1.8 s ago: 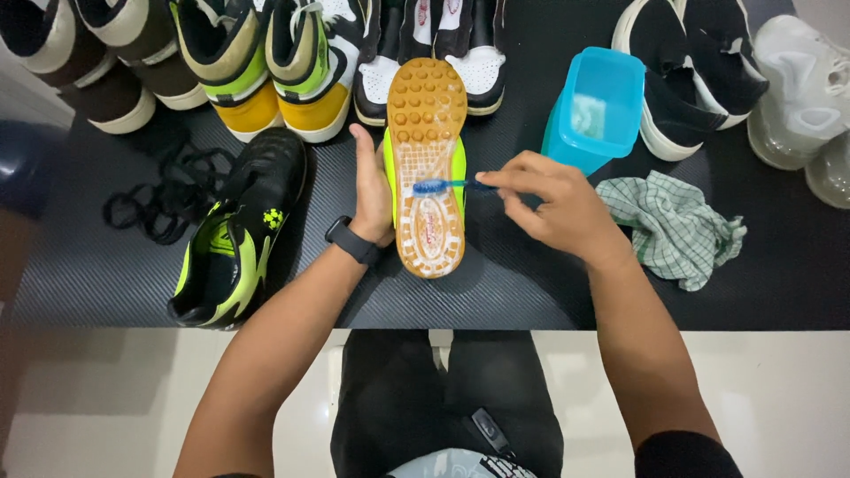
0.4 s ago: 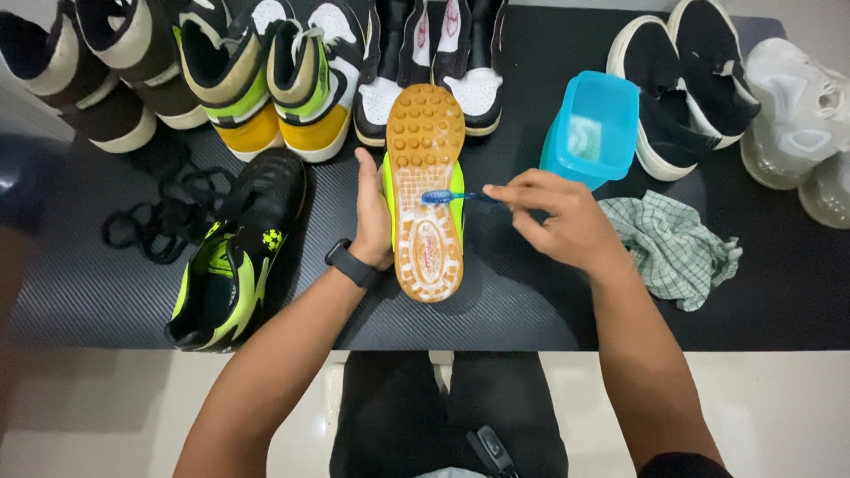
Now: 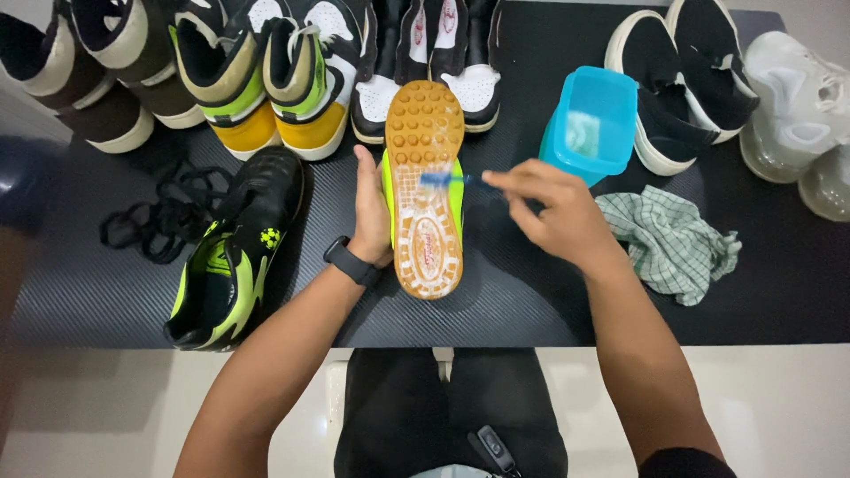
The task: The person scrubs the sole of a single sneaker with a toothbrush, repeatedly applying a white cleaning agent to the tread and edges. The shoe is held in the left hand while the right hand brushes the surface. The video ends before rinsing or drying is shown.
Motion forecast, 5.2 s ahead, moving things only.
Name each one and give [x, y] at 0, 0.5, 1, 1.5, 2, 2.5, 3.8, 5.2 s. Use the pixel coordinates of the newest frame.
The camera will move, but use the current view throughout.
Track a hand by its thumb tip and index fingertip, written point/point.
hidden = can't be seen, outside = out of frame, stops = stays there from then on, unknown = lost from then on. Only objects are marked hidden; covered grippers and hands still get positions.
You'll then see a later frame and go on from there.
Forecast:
right hand: [515, 194]/[486, 180] [508, 197]/[483, 185] [519, 187]/[490, 170] [517, 189]/[491, 176] [504, 190]/[478, 175] [492, 188]/[467, 176] [507, 191]/[481, 179] [512, 184]/[490, 168]

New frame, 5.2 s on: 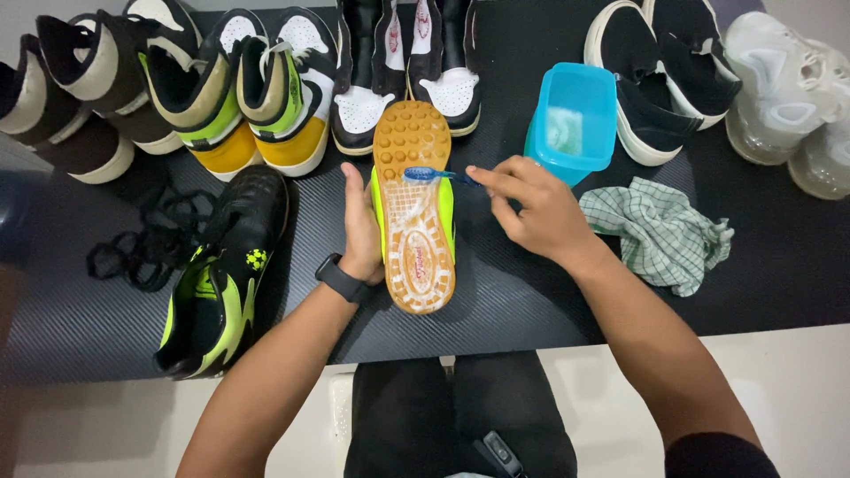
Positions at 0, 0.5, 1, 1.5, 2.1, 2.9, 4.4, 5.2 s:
left hand: [344, 164]/[411, 155] [344, 161]/[413, 154] [344, 164]/[411, 154] [346, 160]/[412, 151] [347, 166]/[409, 158] [335, 155]/[399, 140] [342, 161]/[405, 146] [343, 157]/[409, 142]
right hand: [494, 188]/[470, 174] [486, 199]/[458, 192] [492, 192]/[464, 179] [499, 186]/[472, 172] [493, 193]/[467, 181] [502, 187]/[477, 175] [489, 197]/[463, 187] [488, 196]/[462, 183]

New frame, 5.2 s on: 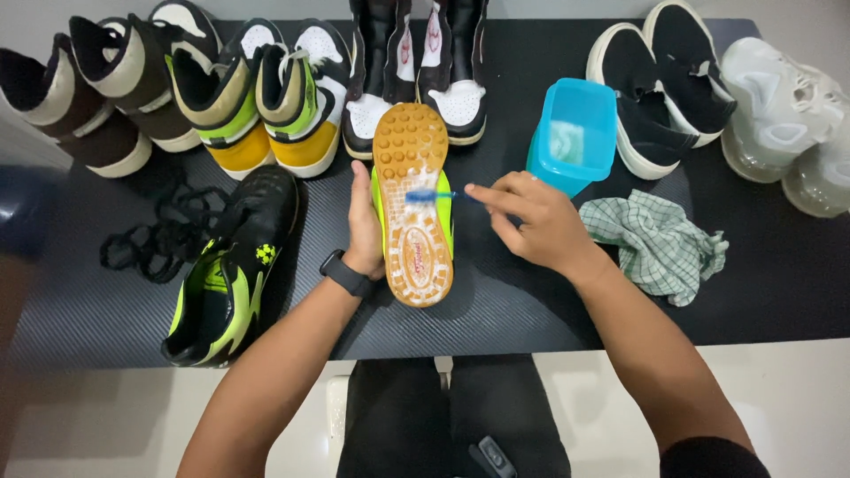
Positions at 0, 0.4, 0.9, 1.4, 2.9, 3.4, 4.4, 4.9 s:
right hand: [492, 205]/[468, 192] [503, 198]/[478, 184] [493, 206]/[465, 196] [504, 202]/[476, 188] [489, 213]/[463, 203] [497, 202]/[469, 188] [502, 197]/[478, 180] [510, 192]/[491, 168]

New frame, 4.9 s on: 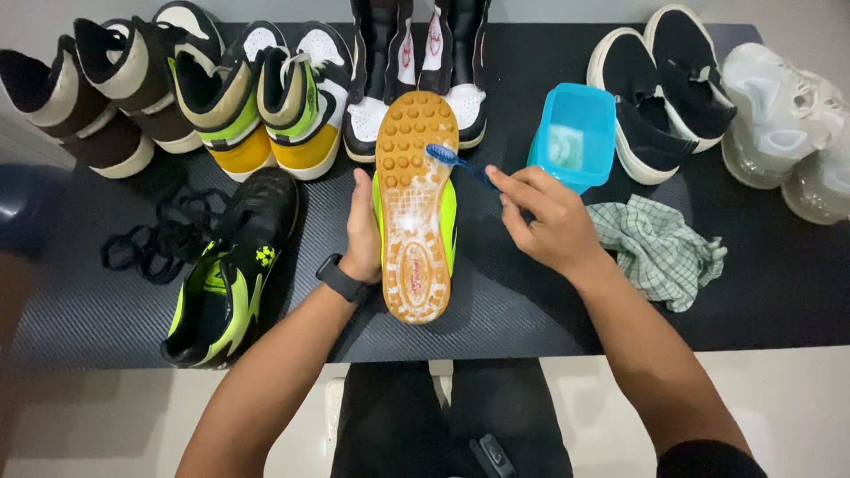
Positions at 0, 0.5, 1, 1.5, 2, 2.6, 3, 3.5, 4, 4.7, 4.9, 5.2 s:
left hand: [359, 175]/[414, 155] [373, 183]/[423, 161] [384, 186]/[433, 166] [398, 190]/[443, 172] [405, 193]/[449, 175] [391, 187]/[443, 170] [382, 183]/[429, 164] [379, 182]/[428, 162] [377, 180]/[428, 162] [366, 171]/[424, 157] [361, 170]/[419, 159] [355, 170]/[422, 159]
right hand: [508, 195]/[488, 171] [522, 180]/[508, 155] [525, 176]/[507, 150] [522, 178]/[500, 158] [515, 181]/[495, 163] [520, 183]/[494, 166] [527, 178]/[505, 160] [525, 182]/[498, 167] [504, 197]/[480, 185] [510, 193]/[485, 182] [511, 191]/[488, 178] [514, 188]/[492, 174]

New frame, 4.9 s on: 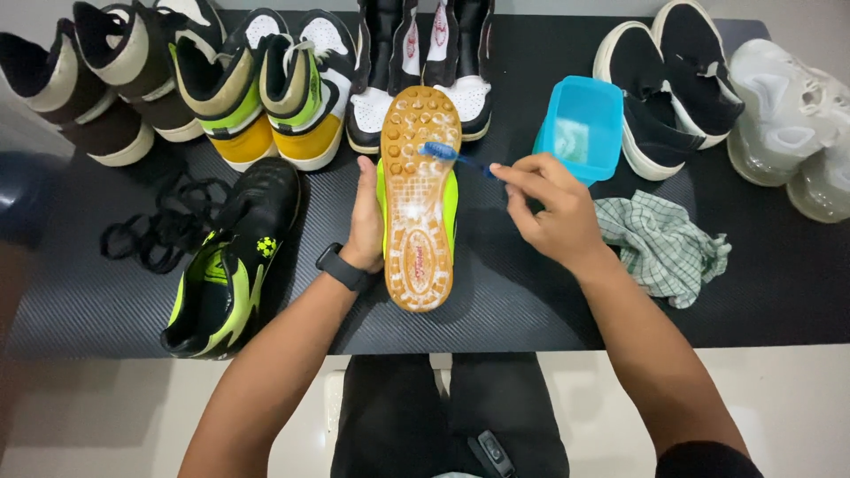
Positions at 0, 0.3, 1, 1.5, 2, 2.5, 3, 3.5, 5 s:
left hand: [365, 161]/[423, 151] [358, 161]/[427, 151] [377, 167]/[437, 160] [395, 172]/[448, 169] [395, 172]/[443, 165] [397, 170]/[443, 161] [387, 174]/[442, 166] [375, 167]/[430, 152] [394, 181]/[440, 159]
right hand: [516, 185]/[494, 171] [520, 182]/[498, 167] [499, 202]/[473, 196] [520, 174]/[500, 153] [516, 176]/[497, 156] [509, 187]/[487, 175] [519, 179]/[496, 164] [516, 181]/[497, 164] [530, 166]/[511, 145]

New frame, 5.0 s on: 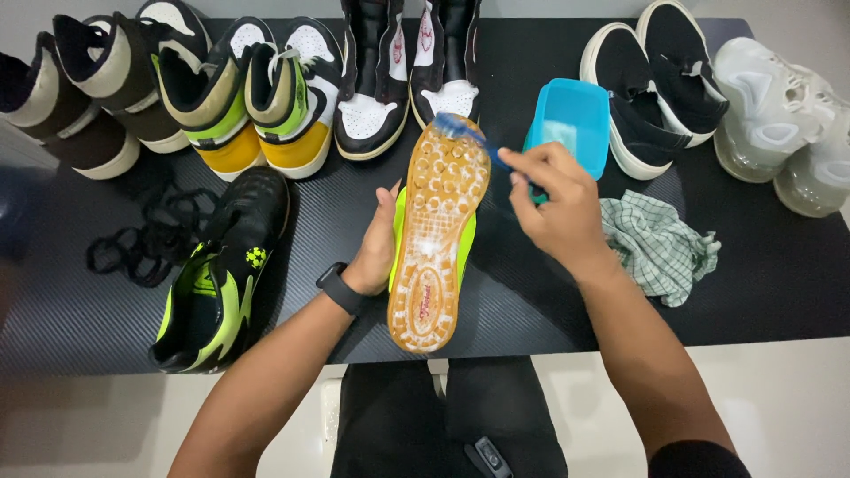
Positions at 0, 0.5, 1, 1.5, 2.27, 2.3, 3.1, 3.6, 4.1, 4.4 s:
left hand: [383, 192]/[430, 168] [368, 187]/[419, 161] [347, 181]/[416, 166] [337, 176]/[414, 161] [349, 174]/[413, 157] [351, 173]/[414, 157] [377, 191]/[416, 160] [385, 199]/[436, 170] [384, 188]/[430, 165] [381, 183]/[430, 162]
right hand: [520, 174]/[500, 154] [532, 163]/[514, 140] [525, 170]/[507, 147] [526, 173]/[505, 152] [511, 188]/[490, 176] [514, 185]/[493, 172] [522, 178]/[500, 157] [520, 169]/[500, 148] [511, 180]/[489, 164] [503, 188]/[482, 173]

